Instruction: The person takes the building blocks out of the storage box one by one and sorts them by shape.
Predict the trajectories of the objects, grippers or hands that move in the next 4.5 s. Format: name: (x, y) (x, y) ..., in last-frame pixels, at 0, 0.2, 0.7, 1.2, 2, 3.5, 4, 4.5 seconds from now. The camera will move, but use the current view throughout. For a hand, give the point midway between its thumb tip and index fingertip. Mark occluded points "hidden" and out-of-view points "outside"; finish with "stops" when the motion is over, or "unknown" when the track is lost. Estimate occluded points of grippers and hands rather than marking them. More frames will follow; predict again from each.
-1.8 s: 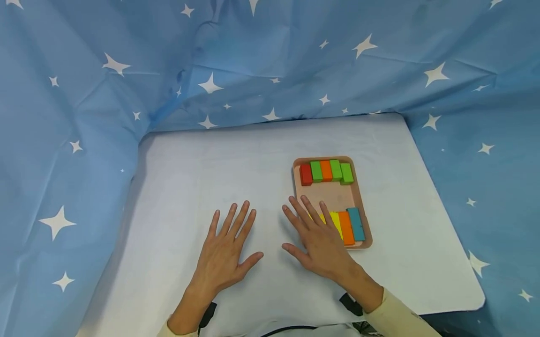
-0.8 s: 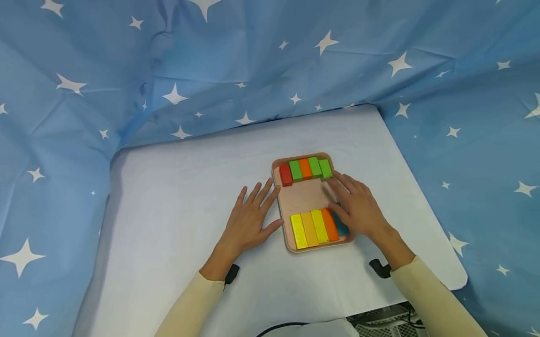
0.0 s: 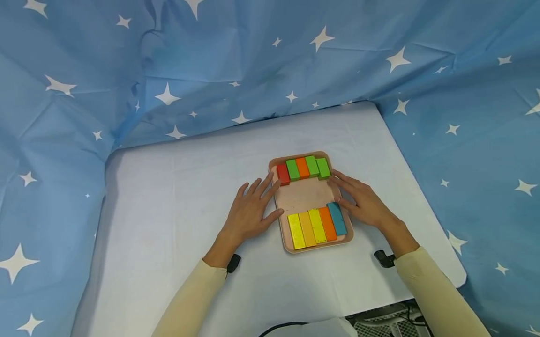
short red block: (284, 173) (284, 173) (285, 177) (284, 176) (283, 176) (233, 184) (205, 192) (200, 194)
left hand: (285, 196) (289, 189) (293, 177) (291, 173) (291, 174) (240, 183) (209, 192) (204, 194)

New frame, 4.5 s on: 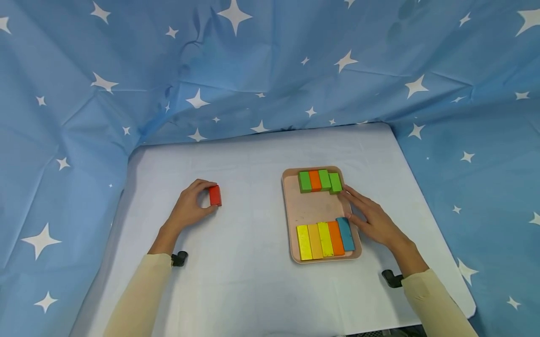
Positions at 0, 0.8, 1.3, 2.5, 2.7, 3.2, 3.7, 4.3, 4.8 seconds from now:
left hand: (219, 196) (219, 196) (226, 190) (313, 182) (314, 182) (313, 183) (313, 186) (314, 185) (304, 182)

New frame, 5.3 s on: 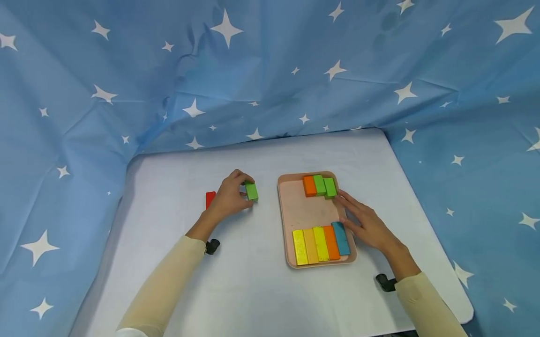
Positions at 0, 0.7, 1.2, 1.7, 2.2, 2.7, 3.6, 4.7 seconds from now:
short green block: (251, 192) (235, 199) (233, 199) (234, 199) (237, 198) stops
left hand: (257, 193) (241, 199) (239, 200) (240, 200) (264, 193) (308, 191) (318, 189) (307, 189)

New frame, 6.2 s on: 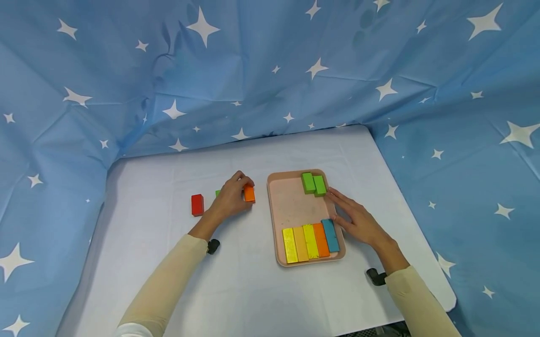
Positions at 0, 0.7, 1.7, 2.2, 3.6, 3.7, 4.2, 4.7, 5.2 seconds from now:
short green block: (308, 183) (308, 183) (313, 186) (316, 188) (308, 186) (303, 184) (277, 178) (274, 183) (278, 187)
pink storage tray: (305, 217) (307, 218) (310, 218) (310, 218) (311, 217) (313, 217) (317, 216) (319, 216) (325, 215)
left hand: (257, 195) (257, 195) (319, 185) (321, 187) (315, 185) (310, 183) (285, 178) (281, 183) (284, 184)

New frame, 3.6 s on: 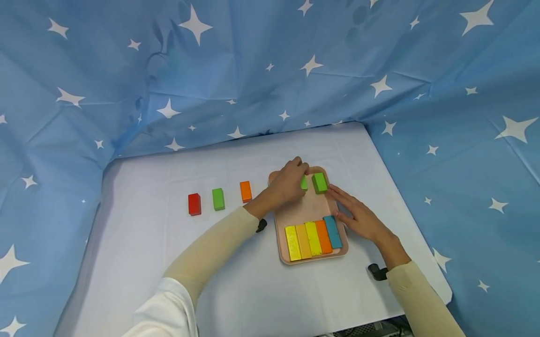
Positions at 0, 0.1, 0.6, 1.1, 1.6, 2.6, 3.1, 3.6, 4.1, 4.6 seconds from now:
short green block: (304, 183) (298, 181) (273, 176) (269, 181) stops
short green block: (320, 183) (320, 183) (320, 183) (320, 183) (320, 183) (320, 183) (320, 183) (320, 183) (345, 181) (344, 185)
pink storage tray: (308, 214) (309, 214) (314, 214) (316, 213) (321, 213) stops
left hand: (311, 182) (306, 181) (281, 176) (277, 181) (281, 182) (284, 180) (316, 179) (334, 182) (341, 188) (340, 190)

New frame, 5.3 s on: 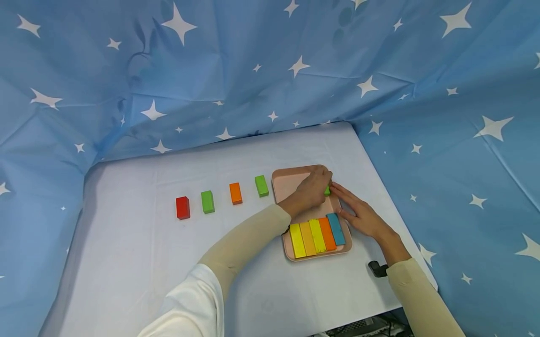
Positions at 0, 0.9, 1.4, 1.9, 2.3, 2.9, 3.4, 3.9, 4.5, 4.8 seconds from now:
short green block: (327, 190) (317, 186) (310, 179) (290, 171) (284, 172) (284, 181) stops
pink storage tray: (311, 213) (312, 212) (317, 211) (324, 209) (326, 208) stops
left hand: (330, 190) (323, 185) (315, 179) (294, 170) (289, 171) (288, 180) (290, 181) (304, 177) (326, 212) (326, 226)
right hand: (338, 200) (339, 199) (344, 198) (350, 197) (353, 196) stops

